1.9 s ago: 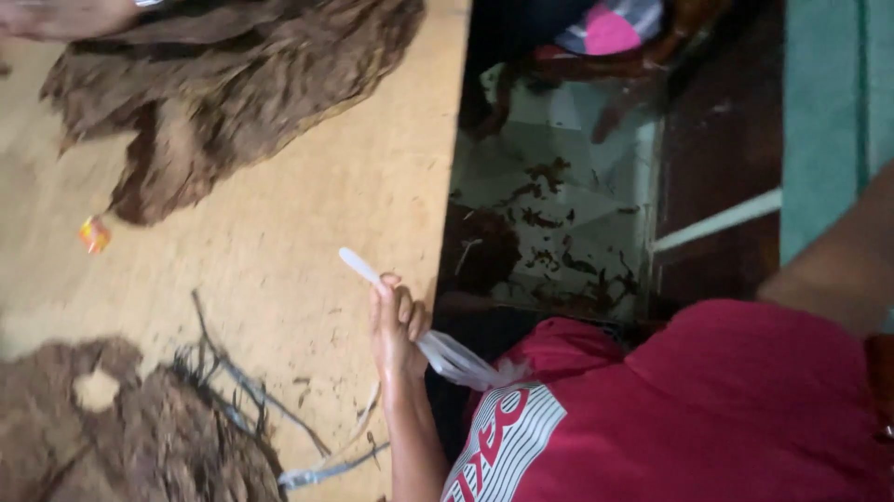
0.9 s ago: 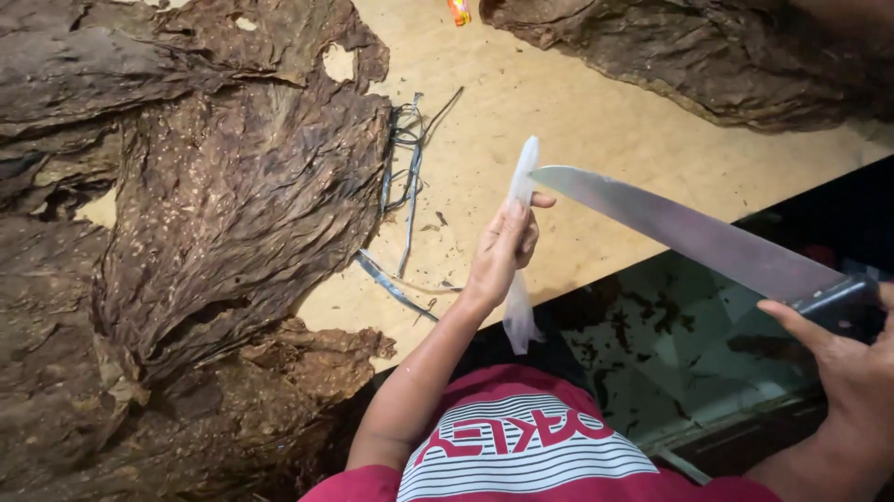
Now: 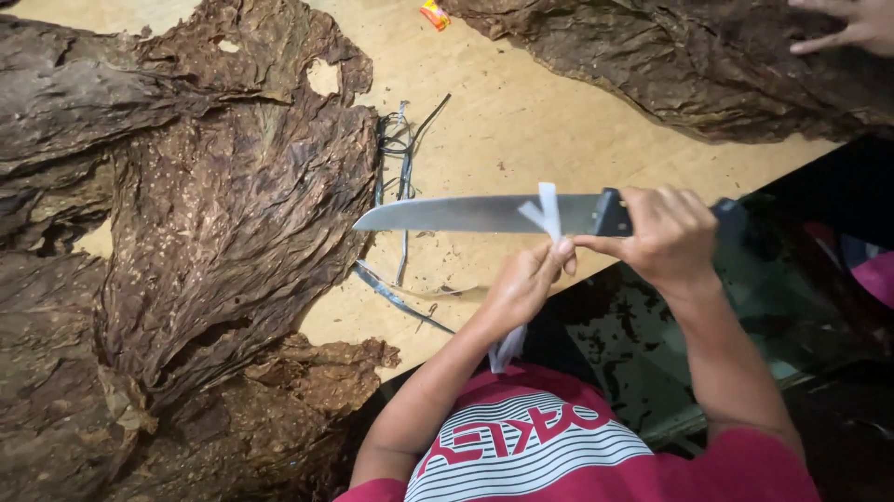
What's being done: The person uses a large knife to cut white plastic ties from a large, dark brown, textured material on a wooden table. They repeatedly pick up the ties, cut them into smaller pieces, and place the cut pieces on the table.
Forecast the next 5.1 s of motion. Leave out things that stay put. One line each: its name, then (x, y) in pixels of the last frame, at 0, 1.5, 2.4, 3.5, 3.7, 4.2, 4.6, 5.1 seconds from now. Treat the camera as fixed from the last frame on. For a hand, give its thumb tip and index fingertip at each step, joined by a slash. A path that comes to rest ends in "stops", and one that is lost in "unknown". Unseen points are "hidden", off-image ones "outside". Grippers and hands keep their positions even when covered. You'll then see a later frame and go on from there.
large black-handled knife: (538, 215) (542, 251) (504, 78) (491, 187) (491, 187) (491, 187) (491, 187) (476, 185)
bunch of white plastic ties: (538, 272) (208, 243) (303, 372) (432, 224) (433, 221) (538, 69) (553, 85) (541, 94)
left hand: (566, 240)/(563, 273) (230, 245)/(255, 271) (209, 400)/(287, 393) (387, 185)/(421, 219) (354, 174)/(390, 200) (392, 131)/(357, 107) (298, 250)/(295, 233) (308, 268)/(257, 204)
right hand: (577, 236)/(627, 193) (620, 274)/(617, 275) (542, 174)/(583, 159) (484, 273)/(469, 234) (505, 254)/(500, 259) (561, 93)/(566, 99) (564, 122)/(586, 97) (530, 212)/(533, 180)

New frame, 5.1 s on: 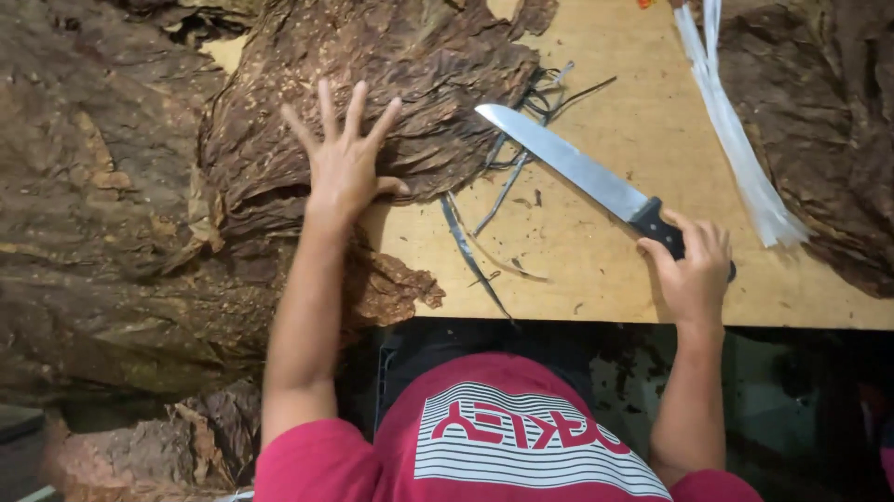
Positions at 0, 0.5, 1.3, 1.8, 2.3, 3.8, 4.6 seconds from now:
large black-handled knife: (608, 188) (671, 185) (686, 185) stops
bunch of white plastic ties: (729, 132) (729, 132) (729, 132) (729, 132) (719, 174) (692, 171) (697, 171)
tangle of black plastic ties: (528, 125) (528, 125) (509, 93) (700, 51) (540, 75) (540, 75) (534, 82)
large brown tobacco leaf: (370, 98) (328, 61) (329, 32) (358, 75) (340, 92) stops
left hand: (409, 184)/(396, 98) (336, 79)/(347, 74) (321, 64)/(323, 54) (406, 151)/(416, 94) (500, 212)/(507, 185) (633, 158)/(608, 123) (599, 226)/(599, 210)
right hand: (643, 241)/(668, 213) (666, 238)/(697, 221) (564, 107)/(556, 102) outside (668, 138)/(697, 97) (739, 203)/(745, 202) (617, 195)/(629, 198)

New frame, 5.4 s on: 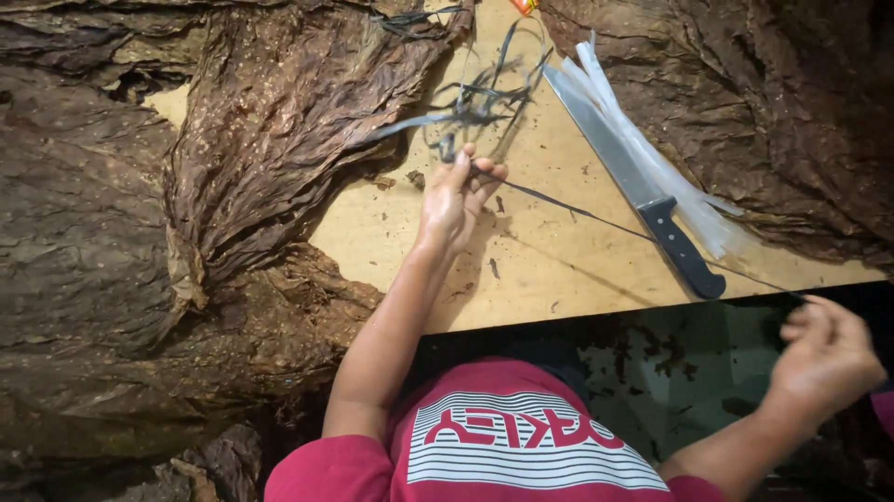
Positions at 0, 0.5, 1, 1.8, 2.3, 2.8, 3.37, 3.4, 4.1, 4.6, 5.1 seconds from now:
tangle of black plastic ties: (468, 105) (428, 90) (421, 114) (427, 159) stops
black plastic tie strand: (615, 226) (617, 247) (617, 295) (572, 254) (545, 250) (533, 282) (517, 264) (517, 264) (501, 250) (517, 245) (485, 226)
left hand: (466, 155)/(476, 152) (406, 136)/(414, 127) (440, 146)/(455, 139) (362, 116)/(403, 109) (509, 260)/(518, 246) (530, 250)/(534, 254) (503, 210)/(489, 170) (505, 210)/(494, 169) (478, 184)/(495, 157) (469, 172)/(489, 165) (340, 84)/(366, 77)

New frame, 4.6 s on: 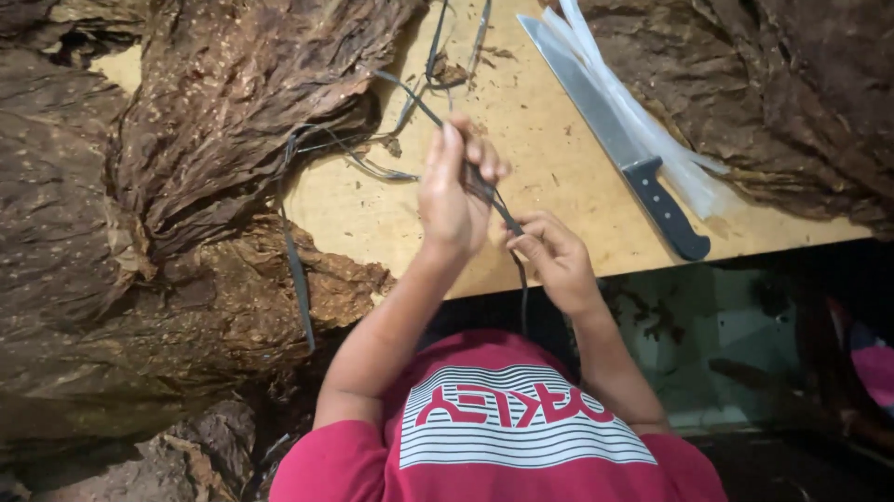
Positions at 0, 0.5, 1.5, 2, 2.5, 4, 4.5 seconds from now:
black plastic tie strand: (499, 206) (464, 186) (565, 247) (505, 137) (558, 187) (531, 187) (528, 291)
left hand: (446, 128)/(466, 120) (297, 29)/(326, 20) (560, 240)/(539, 255) (523, 155)/(525, 145) (455, 111)/(478, 119) (423, 208)/(433, 191) (521, 250)/(518, 266)
right hand: (515, 240)/(509, 244) (569, 246)/(564, 261) (482, 291)/(483, 291) (519, 261)/(514, 254) (584, 208)/(585, 210) (440, 219)/(440, 219) (552, 278)/(532, 224)

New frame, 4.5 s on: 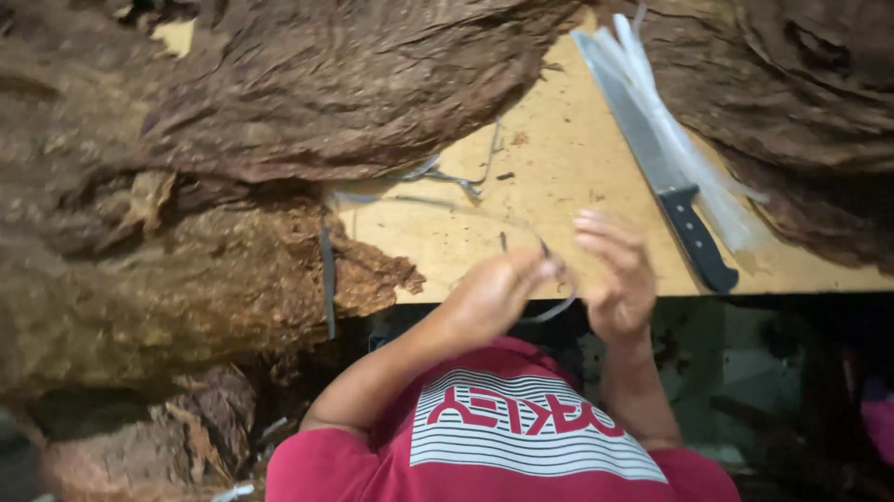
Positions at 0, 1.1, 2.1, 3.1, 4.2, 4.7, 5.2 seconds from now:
bunch of white plastic ties: (677, 142) (677, 142) (677, 142) (677, 142) (677, 142) (677, 142) (716, 188)
black plastic tie strand: (556, 296) (475, 182) (541, 165) (529, 148) (552, 210) (597, 262) (504, 196)
left hand: (552, 254)/(545, 270) outside/(408, 18) (426, 47)/(422, 58) (389, 43)/(398, 58) (398, 106)/(377, 87) (602, 273)/(588, 274) (508, 194)/(520, 211)
right hand: (586, 284)/(569, 229) (646, 215)/(631, 223) (660, 246)/(643, 264) (677, 225)/(658, 249) (623, 227)/(626, 222) (623, 262)/(627, 255) (713, 230)/(741, 216)

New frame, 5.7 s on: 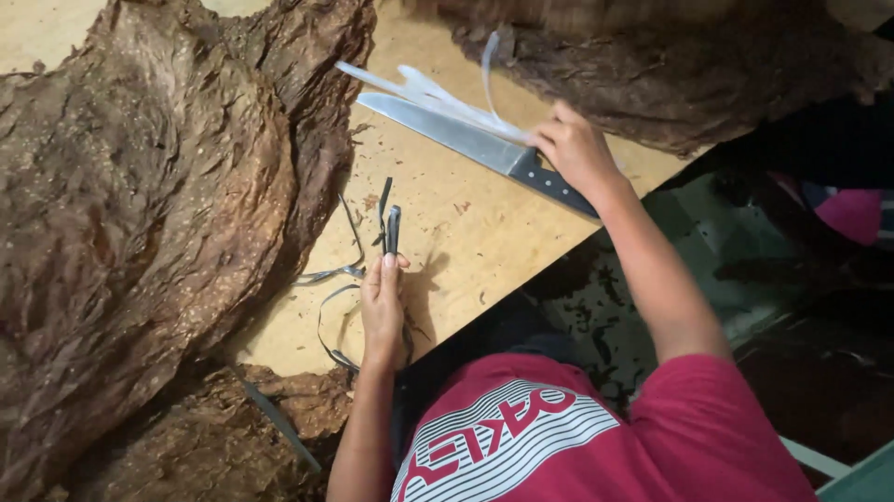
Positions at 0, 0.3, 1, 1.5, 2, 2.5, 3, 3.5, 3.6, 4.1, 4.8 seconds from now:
large black-handled knife: (489, 151) (489, 151) (485, 196) (479, 206) (472, 211) (438, 228) (338, 265) (253, 386) (253, 388) (277, 370) (305, 351)
bunch of white plastic ties: (496, 125) (495, 100) (417, 245) (417, 245) (417, 245) (417, 245) (417, 245) (466, 199) (495, 162) (513, 90) (522, 92)
black plastic tie strand: (388, 258) (387, 259) (332, 233) (318, 223) (338, 219) (442, 261) (344, 320) (230, 390) (235, 390) (253, 368) (287, 349)
left hand: (387, 257)/(408, 264) (388, 259)/(405, 266) (333, 240)/(359, 238) (318, 233)/(343, 230) (341, 231)/(364, 232) (443, 267)/(453, 279) (356, 307)/(374, 296) (230, 396)/(259, 386) (234, 397)/(263, 386) (253, 376)/(277, 369) (285, 354)/(311, 350)
right hand: (530, 137)/(539, 138) (511, 112)/(517, 80) (557, 235)/(582, 214) (557, 237)/(580, 209) (542, 244)/(562, 214) (513, 232)/(536, 203) (451, 289)/(467, 257) (440, 208)/(478, 133) (475, 169)/(507, 138) (546, 94)/(527, 75) (445, 114)/(452, 105)

